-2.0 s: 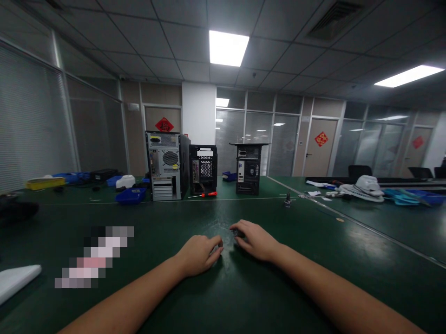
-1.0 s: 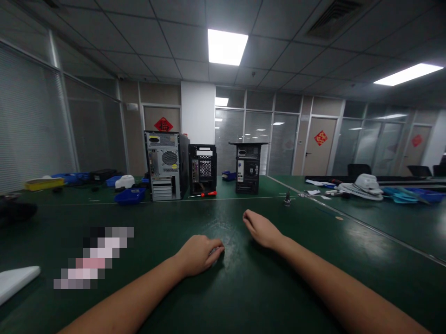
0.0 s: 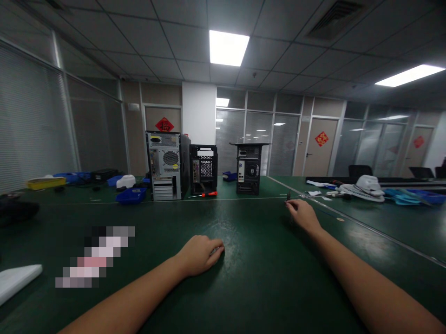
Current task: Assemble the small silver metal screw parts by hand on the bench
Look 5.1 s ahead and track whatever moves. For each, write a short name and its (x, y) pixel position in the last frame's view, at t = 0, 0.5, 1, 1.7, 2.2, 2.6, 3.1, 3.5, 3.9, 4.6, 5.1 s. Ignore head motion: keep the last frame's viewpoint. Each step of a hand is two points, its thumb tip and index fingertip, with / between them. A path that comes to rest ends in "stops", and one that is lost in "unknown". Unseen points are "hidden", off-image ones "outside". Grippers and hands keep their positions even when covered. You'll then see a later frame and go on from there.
small silver metal cylinder part: hidden hidden (289, 219) (288, 220) (287, 220) (287, 220) (287, 221) (280, 216) (247, 228) (232, 243) (233, 239)
right hand: (288, 204)/(286, 205) (291, 212)/(287, 208) (290, 212)/(288, 209) (288, 213)/(289, 211) (286, 213)/(286, 213) (286, 212)/(286, 213) (284, 213)/(284, 211) (279, 219)/(275, 210) (246, 235)/(237, 217) (235, 247)/(220, 234) (229, 244)/(227, 240)

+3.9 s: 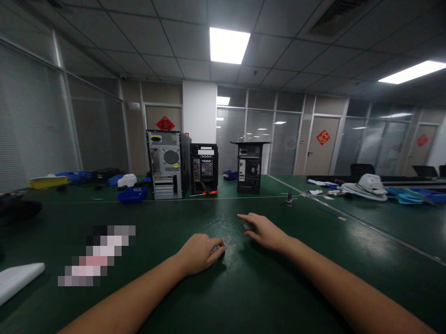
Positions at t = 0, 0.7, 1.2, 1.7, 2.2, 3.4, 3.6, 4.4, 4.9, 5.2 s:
small silver metal cylinder part: (247, 227) (232, 242) (233, 238) (233, 243) hidden (290, 220) stops
right hand: (247, 234)/(238, 216) (236, 246)/(221, 233) (229, 243)/(227, 239) (226, 249)/(227, 250) (269, 205)/(271, 214) (290, 213)/(287, 210) stops

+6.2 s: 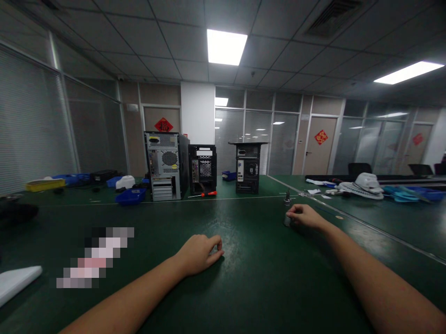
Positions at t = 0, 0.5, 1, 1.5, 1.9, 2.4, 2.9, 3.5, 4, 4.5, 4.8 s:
small silver metal cylinder part: (287, 221) (287, 221) (287, 221) (293, 217) (299, 218) (301, 218) (301, 218) (301, 218) (302, 218) (294, 215) (283, 214)
right hand: (286, 215)/(289, 216) (285, 216)/(290, 217) (288, 214)/(282, 214) (294, 215)/(290, 209) (299, 211)/(296, 209) (303, 206)/(300, 203) (303, 209)/(300, 206) (303, 211)/(301, 209) (297, 210)/(300, 213) (291, 217)/(290, 212) (281, 219)/(276, 210)

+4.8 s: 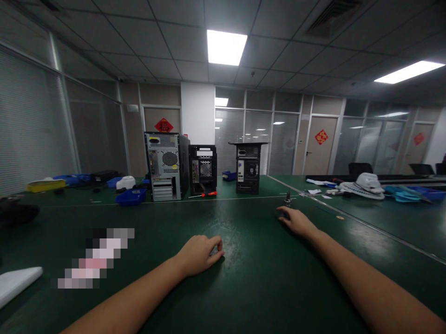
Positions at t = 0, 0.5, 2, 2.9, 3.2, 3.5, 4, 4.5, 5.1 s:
small silver metal cylinder part: (284, 214) (233, 242) hidden (295, 218) (295, 218) (294, 219) (291, 219) stops
right hand: (282, 219)/(277, 211) (234, 252)/(228, 243) (285, 208)/(282, 211) (298, 208)/(296, 207) (296, 210)/(295, 210) (294, 211)/(293, 212) (290, 212)/(293, 215) (288, 211)/(290, 213) (288, 212)/(289, 213)

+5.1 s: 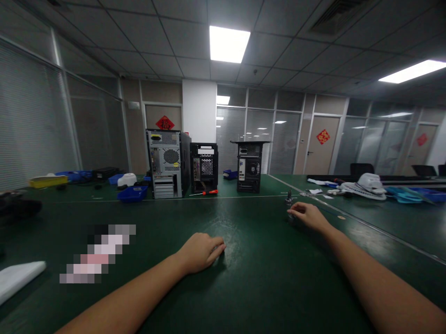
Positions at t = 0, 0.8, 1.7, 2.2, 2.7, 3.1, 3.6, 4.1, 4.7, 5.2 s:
small silver metal cylinder part: (290, 218) (290, 218) (289, 219) (289, 220) (289, 217) (259, 223) (230, 246) (230, 241) hidden hidden
small silver screw parts: hidden hidden hidden hidden hidden (214, 249) (223, 250) (216, 247) hidden hidden
right hand: (289, 212)/(290, 212) (290, 212)/(290, 213) (289, 212)/(288, 214) (287, 214)/(289, 216) (288, 222)/(285, 214) (260, 229)/(253, 219) (233, 256)/(222, 239) (236, 249)/(222, 232) (227, 248)/(226, 244) (274, 211)/(272, 211)

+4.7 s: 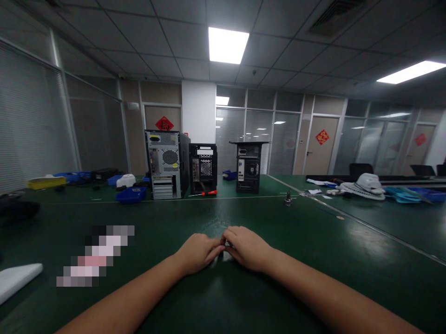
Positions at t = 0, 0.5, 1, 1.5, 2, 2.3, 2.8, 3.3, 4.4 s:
small silver metal cylinder part: hidden hidden (283, 216) (283, 218) (283, 216) (283, 217) (283, 217) (282, 217) (229, 243)
right hand: (226, 249)/(224, 245) (273, 212)/(271, 212) (284, 208)/(283, 209) (290, 199)/(287, 206) (283, 209)/(280, 206) (284, 211)/(281, 208) (284, 210)/(282, 211) (279, 216)/(279, 212) (232, 255)/(219, 232)

